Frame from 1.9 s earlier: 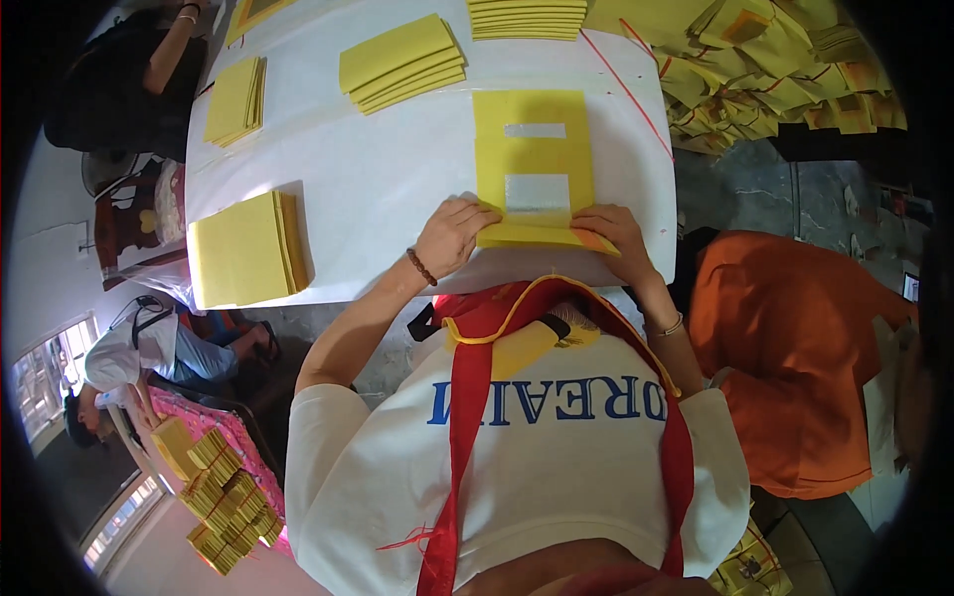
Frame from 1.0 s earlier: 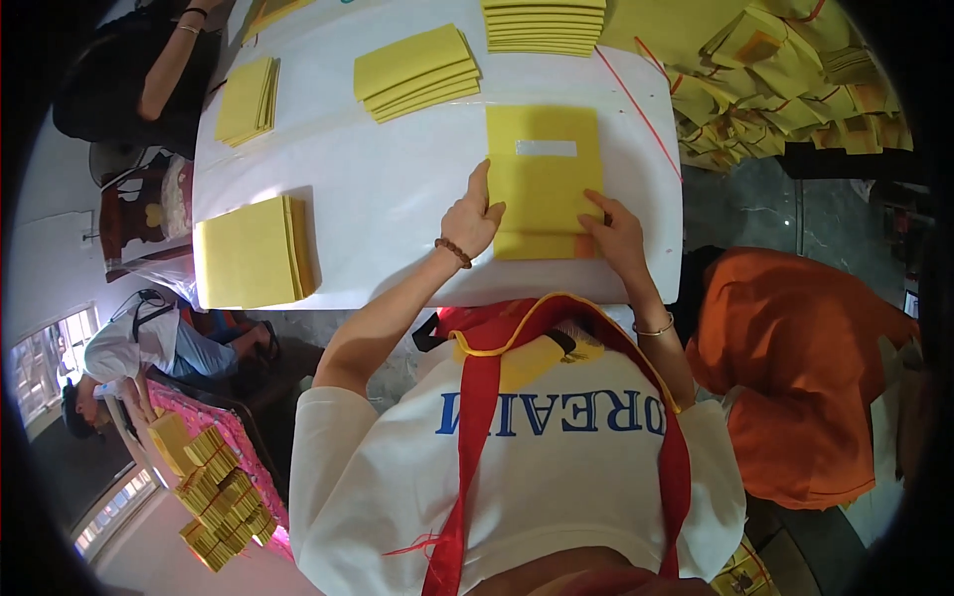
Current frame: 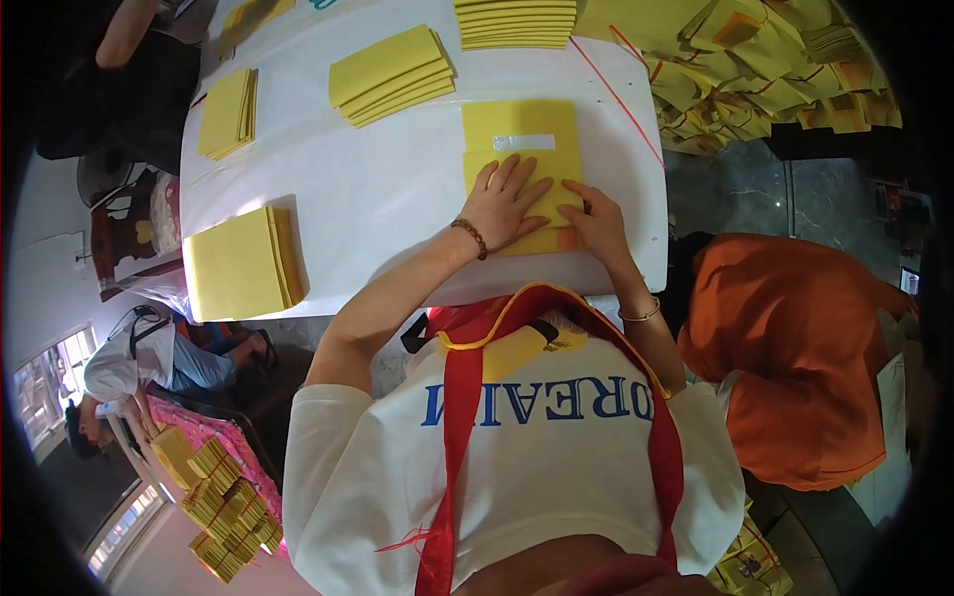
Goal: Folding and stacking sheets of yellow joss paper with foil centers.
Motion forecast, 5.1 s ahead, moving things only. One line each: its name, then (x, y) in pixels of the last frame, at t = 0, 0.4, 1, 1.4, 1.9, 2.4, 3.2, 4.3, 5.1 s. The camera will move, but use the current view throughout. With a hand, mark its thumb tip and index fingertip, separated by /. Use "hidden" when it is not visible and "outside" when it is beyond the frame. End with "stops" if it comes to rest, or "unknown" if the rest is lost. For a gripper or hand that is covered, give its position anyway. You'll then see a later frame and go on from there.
yellow joss paper with foil center: (525, 189) (526, 195) (524, 193) (494, 97) (396, 68) (387, 62) stops
yellow joss paper with foil center: (519, 124) (519, 124) (519, 124) (519, 124) (519, 124) (519, 124) (525, 171) (527, 181) (526, 173)
left hand: (544, 222)/(548, 182) (527, 208)/(533, 173) (522, 226)/(535, 201) (455, 127)/(476, 98) (395, 100)/(399, 73) (394, 93)/(388, 58) (519, 244)/(526, 223) (513, 203)/(512, 204) (503, 207)/(536, 181)
right hand: (562, 209)/(567, 185) (525, 229)/(530, 188) (551, 212)/(555, 174) (641, 186)/(632, 166) (625, 198)/(620, 184) (614, 195)/(611, 180) (583, 200)/(580, 188) (575, 218)/(576, 192) (592, 213)/(591, 192)

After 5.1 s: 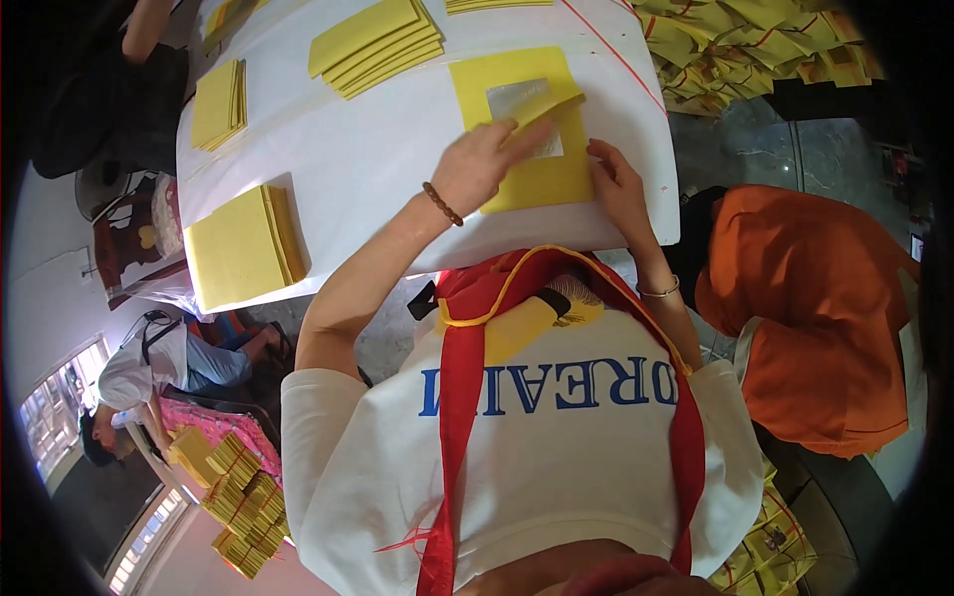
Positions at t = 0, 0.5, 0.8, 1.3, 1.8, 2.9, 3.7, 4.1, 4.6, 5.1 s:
yellow joss paper with foil center: (522, 122) (520, 120) (520, 118) (518, 116) (520, 121) (585, 99) (534, 106) (527, 114) (534, 153) (530, 148)
left hand: (501, 159)/(533, 129) (528, 214)/(542, 173) (526, 207)/(540, 174) (504, 175)/(505, 160) (510, 196)/(534, 169) (491, 137)/(478, 77) (475, 114)/(470, 100) (494, 145)/(483, 126) (486, 171)/(499, 146) (497, 178)/(494, 167)
right hand: (596, 163)/(593, 142) (595, 155)/(588, 141) (596, 155)/(589, 143) (572, 146)/(589, 98) (579, 108)/(592, 94) (636, 99)/(621, 76) (613, 109)/(606, 99) (572, 130)/(565, 115) (573, 165)/(566, 140) (582, 182)/(575, 163)

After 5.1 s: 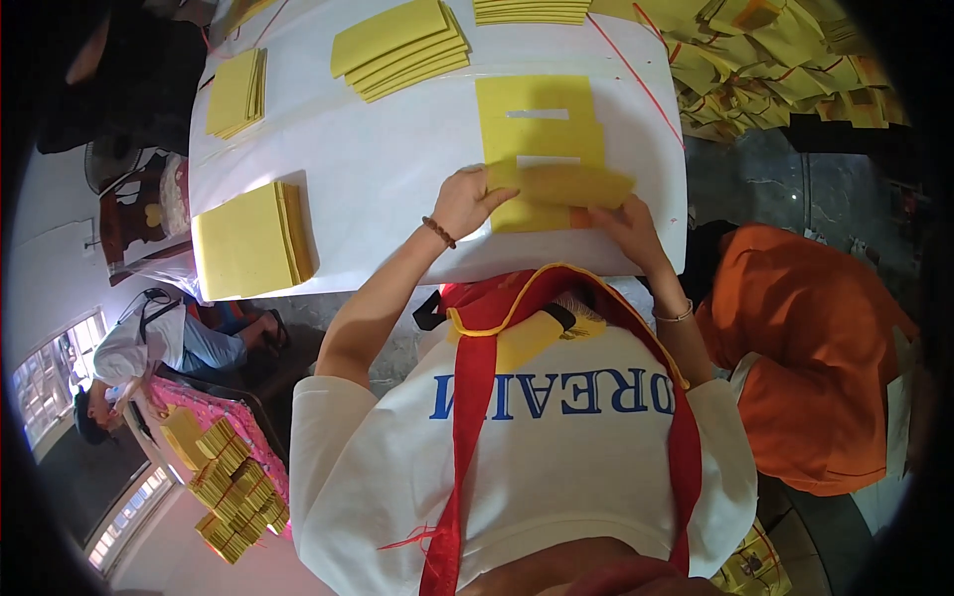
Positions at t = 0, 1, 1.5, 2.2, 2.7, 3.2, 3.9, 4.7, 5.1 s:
yellow joss paper with foil center: (549, 170) (545, 155) (547, 161) (543, 167) (546, 160) (545, 152) (393, 23) (401, 32) (401, 29)
left hand: (514, 197)/(512, 185) (506, 161)/(487, 144) (569, 187)/(569, 142) (497, 84)/(489, 63) (543, 200)/(539, 149) (542, 168)/(555, 144) (398, 42)/(402, 17) (430, 52)/(416, 28) (421, 52)/(414, 30)
right hand: (596, 208)/(591, 189) (587, 170)/(596, 147) (583, 171)/(593, 149) (529, 193)/(539, 154) (564, 179)/(573, 135) (634, 148)/(628, 128) (646, 166)/(640, 154) (643, 167)/(638, 155) (630, 148)/(626, 138)

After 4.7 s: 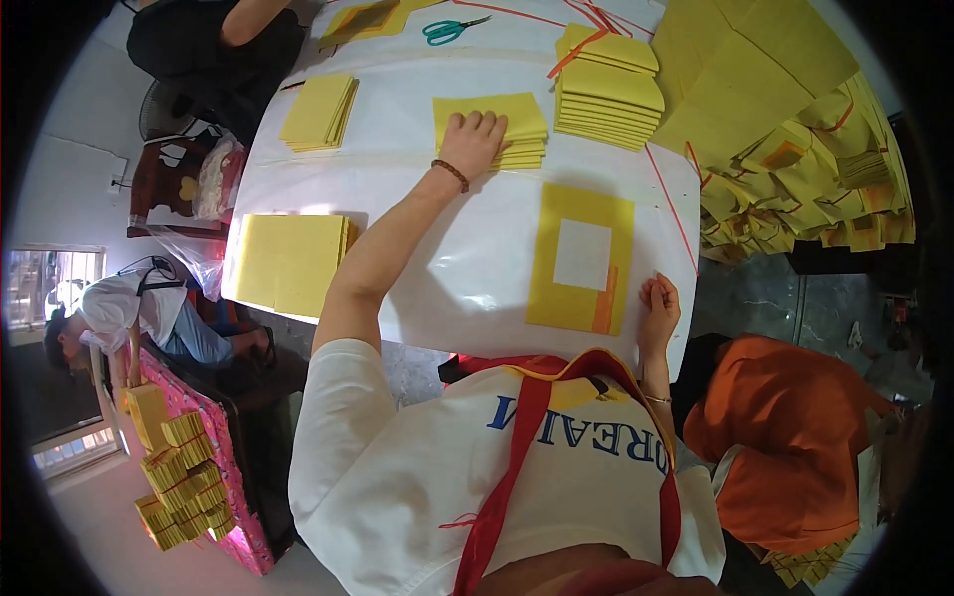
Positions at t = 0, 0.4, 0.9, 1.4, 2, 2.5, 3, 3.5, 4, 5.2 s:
stack of folded yellow joss paper: (492, 134) (492, 134) (487, 130) (491, 134) (495, 145) (496, 119) (508, 108) stops
left hand: (508, 144)/(503, 118) (502, 142)/(500, 119) (461, 128)/(440, 106) (464, 132)/(453, 138) (471, 169)/(464, 131) (466, 114)/(438, 104) (479, 101)/(463, 95) (475, 87)/(452, 97) (463, 135)/(444, 117) (548, 308)/(554, 297)
right hand: (659, 286)/(656, 274) (652, 269)/(650, 258) (530, 127)/(535, 123) (531, 143)/(539, 130) (524, 168)/(533, 131) (526, 114)/(518, 120) (531, 144)/(562, 119) (536, 151)/(558, 120) (641, 271)/(647, 253) (626, 278)/(626, 266)

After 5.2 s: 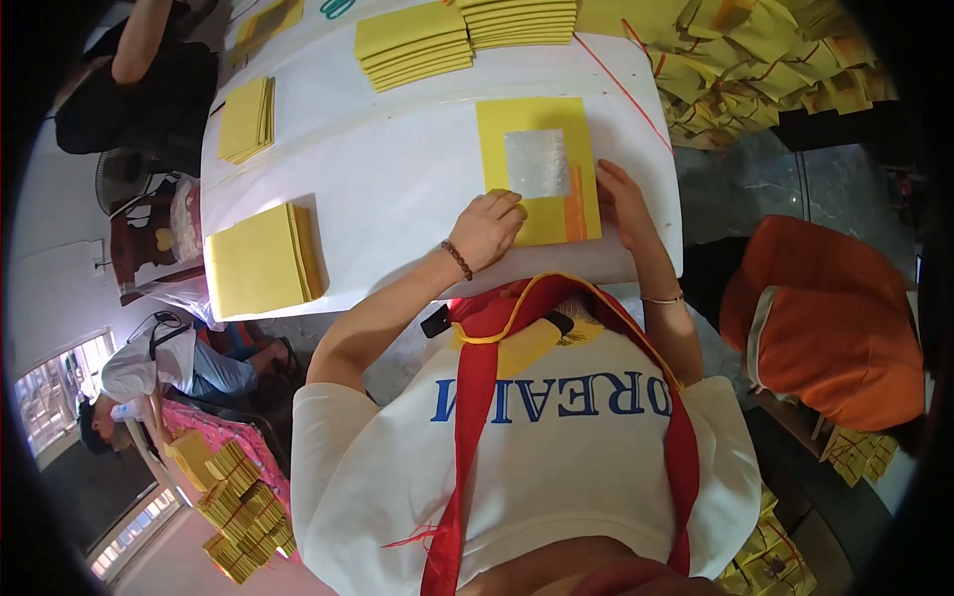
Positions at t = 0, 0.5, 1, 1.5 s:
yellow joss paper with foil center: (537, 167) (596, 127) (707, 138) (705, 148)
left hand: (519, 228)/(522, 216) (494, 136)/(521, 133) (550, 138)/(568, 141) (552, 167)/(563, 159)
right hand: (595, 176)/(593, 164) (626, 161)/(618, 145) (693, 157)/(680, 136) (689, 165)/(677, 146)

